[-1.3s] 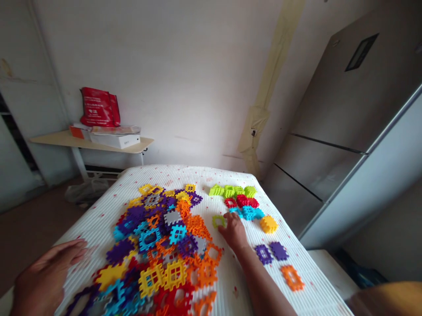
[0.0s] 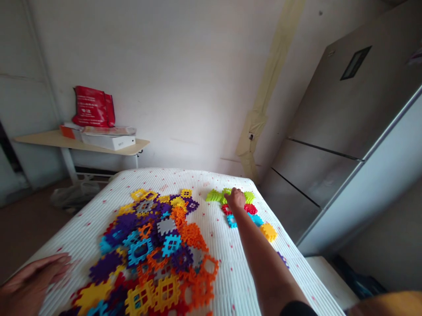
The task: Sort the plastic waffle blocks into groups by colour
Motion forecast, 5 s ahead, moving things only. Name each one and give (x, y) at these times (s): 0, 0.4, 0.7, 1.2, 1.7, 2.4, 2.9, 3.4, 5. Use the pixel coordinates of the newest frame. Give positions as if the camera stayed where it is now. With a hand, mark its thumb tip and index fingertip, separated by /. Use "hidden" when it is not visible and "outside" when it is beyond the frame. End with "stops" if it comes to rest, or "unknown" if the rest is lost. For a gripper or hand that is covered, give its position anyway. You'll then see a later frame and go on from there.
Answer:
lime green triangular waffle block: hidden hidden hidden outside outside outside outside (171, 261) (208, 217)
right hand: (227, 194)/(232, 193) (227, 194)/(231, 193) (226, 194)/(230, 193) (220, 202)/(221, 200) (210, 253)/(206, 254) (209, 253)/(206, 255) (209, 251)/(206, 258) (187, 264)/(183, 251) (218, 219)/(213, 219)

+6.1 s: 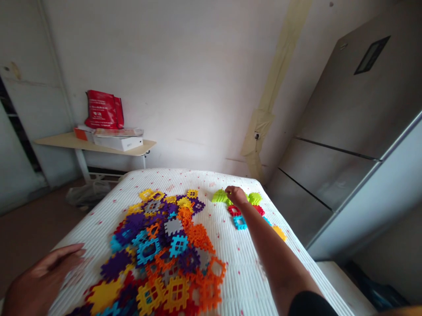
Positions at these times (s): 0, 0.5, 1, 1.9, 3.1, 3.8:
lime green waffle block: hidden hidden hidden outside outside (206, 223)
right hand: (230, 195)/(224, 193) (230, 195)/(225, 192) (225, 196)/(218, 191) outside outside (212, 219)/(205, 216)

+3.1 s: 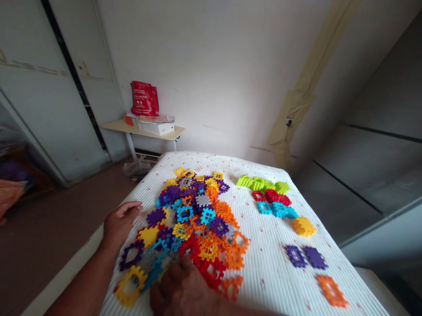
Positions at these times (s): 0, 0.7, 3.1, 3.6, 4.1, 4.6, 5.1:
lime green waffle block: (168, 262) (232, 201) (245, 177) hidden hidden hidden hidden
purple window waffle block: (219, 226) (219, 226) (219, 226) (219, 226) (219, 226) (212, 236) (186, 256)
right hand: (152, 301)/(158, 294) (238, 198)/(231, 194) (247, 180)/(245, 173) (236, 200)/(232, 192) (234, 232)/(233, 219) (225, 242)/(222, 226) (196, 297)/(184, 276)

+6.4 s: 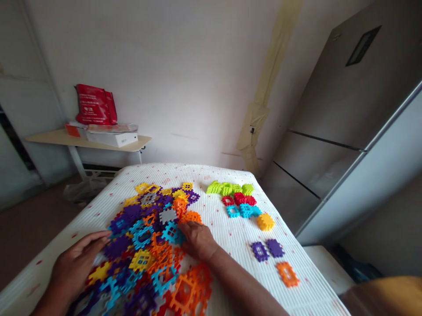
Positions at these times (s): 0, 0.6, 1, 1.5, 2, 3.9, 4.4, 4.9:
light blue window waffle block: (171, 233) (171, 231) (169, 227) (202, 219) (214, 227) (246, 208) stops
right hand: (183, 242)/(179, 230) (186, 244)/(177, 229) (185, 234)/(177, 228) (210, 217)/(206, 213) (219, 235)/(217, 226) (252, 221)/(250, 224) (249, 220)/(246, 223) (248, 219)/(246, 223)

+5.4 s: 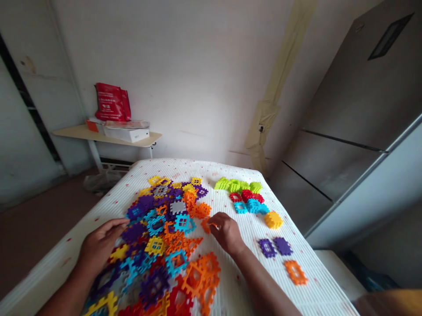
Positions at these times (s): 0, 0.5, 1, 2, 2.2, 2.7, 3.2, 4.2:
light blue frame waffle block: (189, 226) (190, 227) (221, 222) (240, 207) stops
right hand: (213, 225)/(207, 224) (197, 231)/(194, 232) (230, 222)/(225, 226) (243, 211)/(241, 199) (244, 213)/(240, 201) (242, 208)/(243, 204) (239, 208)/(243, 205) (225, 212)/(223, 207)

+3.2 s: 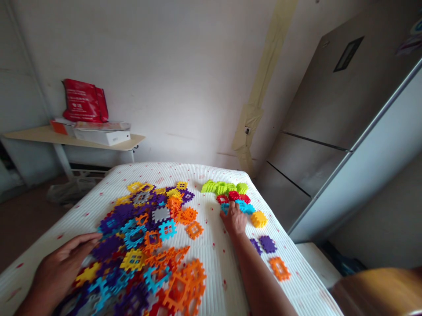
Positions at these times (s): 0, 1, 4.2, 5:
light blue window waffle block: (167, 229) (167, 229) (239, 204) (238, 205)
right hand: (225, 210)/(230, 207) (211, 216)/(210, 210) (238, 207)/(242, 197) (187, 207)/(178, 206)

